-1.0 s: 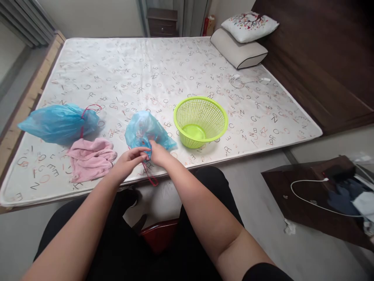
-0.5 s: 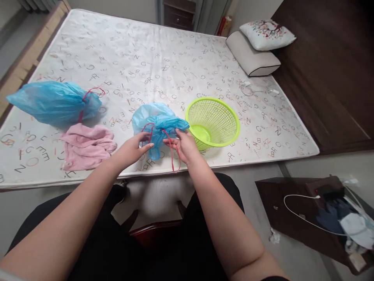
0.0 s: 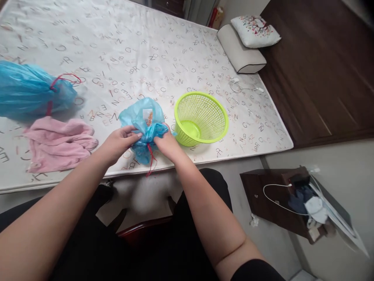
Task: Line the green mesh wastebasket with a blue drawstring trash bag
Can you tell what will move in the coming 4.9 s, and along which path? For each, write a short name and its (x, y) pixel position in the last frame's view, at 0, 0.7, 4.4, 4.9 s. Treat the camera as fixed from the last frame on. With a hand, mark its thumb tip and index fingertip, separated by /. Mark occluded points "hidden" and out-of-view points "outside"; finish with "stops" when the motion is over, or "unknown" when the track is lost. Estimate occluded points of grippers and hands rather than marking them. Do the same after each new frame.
blue drawstring trash bag: (144, 125) (143, 131) (151, 139) (154, 139)
left hand: (144, 136)/(143, 132) (147, 135)/(147, 136) (155, 140)/(157, 139) (156, 141)/(158, 139)
right hand: (154, 137)/(153, 125) (149, 139)/(147, 135) unknown

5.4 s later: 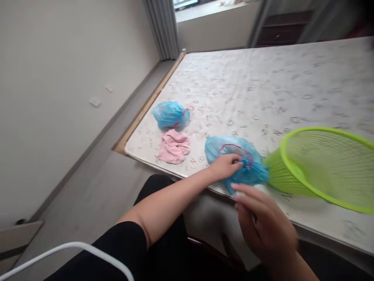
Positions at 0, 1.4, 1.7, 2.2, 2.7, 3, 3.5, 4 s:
left hand: (244, 164)/(243, 165) (242, 159)/(240, 154) (243, 159)/(240, 155) (246, 159)/(239, 152) (250, 165)/(244, 161) (247, 165)/(242, 160) (248, 166)/(245, 165) (246, 163)/(242, 163)
right hand: (239, 204)/(233, 194) (249, 168)/(249, 165) (249, 168)/(249, 164) (245, 165)/(246, 160) (249, 164)/(246, 167) (248, 163)/(245, 167) (259, 163)/(252, 164) (260, 164)/(253, 163)

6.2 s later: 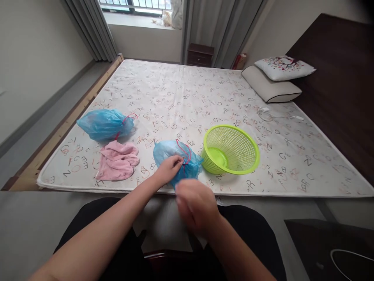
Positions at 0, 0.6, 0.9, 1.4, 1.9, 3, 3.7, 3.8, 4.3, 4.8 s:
blue drawstring trash bag: (177, 159) (176, 161) (175, 162) (175, 162) (176, 162) (173, 162) (169, 161) stops
left hand: (182, 162)/(183, 165) (183, 164)/(183, 163) (177, 155)/(177, 159) (183, 163)/(183, 163) (177, 155)/(177, 157) (182, 165)/(183, 163) (182, 166)/(183, 165) stops

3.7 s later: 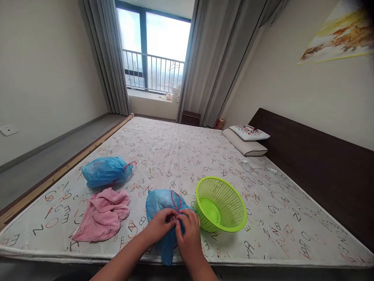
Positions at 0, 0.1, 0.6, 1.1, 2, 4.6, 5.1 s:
left hand: (177, 221)/(178, 219) (177, 220)/(178, 220) (176, 220)/(177, 221) (177, 221)/(178, 222) (175, 223)/(178, 223) (179, 230)/(180, 230) (179, 230)/(180, 230)

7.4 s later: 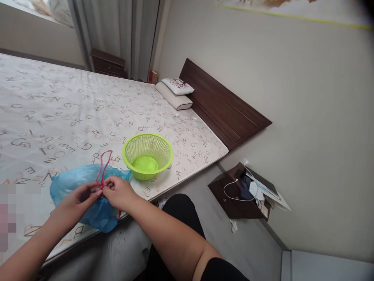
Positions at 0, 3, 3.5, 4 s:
blue drawstring trash bag: (88, 195) (84, 189) (87, 193) (98, 194)
right hand: (101, 191)/(102, 189) (140, 164)/(142, 158) (104, 187)/(105, 187) (120, 172)/(123, 163)

